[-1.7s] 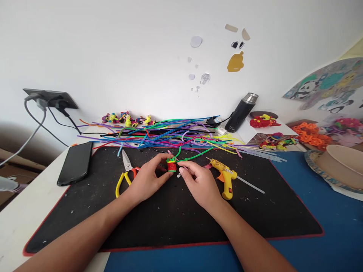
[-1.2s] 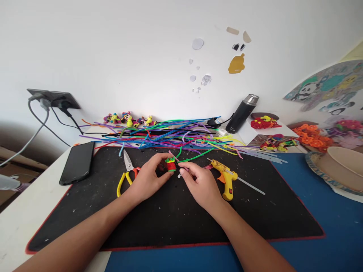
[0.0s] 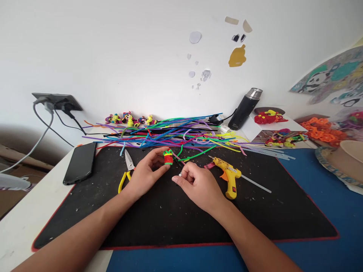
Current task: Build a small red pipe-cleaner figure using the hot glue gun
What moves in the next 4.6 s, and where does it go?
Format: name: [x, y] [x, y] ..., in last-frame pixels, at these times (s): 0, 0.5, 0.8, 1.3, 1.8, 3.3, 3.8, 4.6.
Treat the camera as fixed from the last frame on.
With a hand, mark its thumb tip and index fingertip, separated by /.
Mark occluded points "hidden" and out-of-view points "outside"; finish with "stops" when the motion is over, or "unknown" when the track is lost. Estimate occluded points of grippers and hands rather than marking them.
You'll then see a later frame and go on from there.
yellow hot glue gun: [230, 172] [230, 172] [230, 172] [230, 172] [230, 172] [230, 172] [228, 172] [242, 170]
right hand: [174, 177]/[186, 182] [171, 184]/[183, 188] [174, 176]/[183, 186] [176, 175]/[174, 161] [174, 178]/[172, 162] [206, 172]/[213, 182] [226, 181]/[237, 186] [246, 177]/[256, 186]

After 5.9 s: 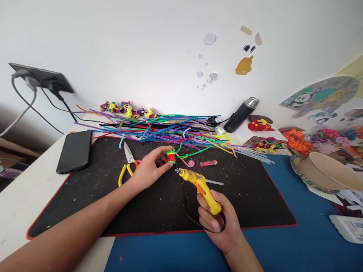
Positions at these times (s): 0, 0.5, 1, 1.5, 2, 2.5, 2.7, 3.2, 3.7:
yellow hot glue gun: [198, 183] [218, 169] [211, 169] [218, 171] [206, 167] [198, 172] stops
left hand: [173, 162]/[173, 149] [174, 163]/[173, 150] [174, 163]/[173, 150] [174, 163]/[173, 150] [173, 164]/[176, 151] [173, 165]/[177, 152] [172, 165]/[177, 153] stops
right hand: [210, 189]/[210, 203] [226, 187]/[214, 185] [219, 183]/[210, 187] [218, 184]/[206, 183] [197, 169]/[191, 180] [188, 177]/[191, 192] stops

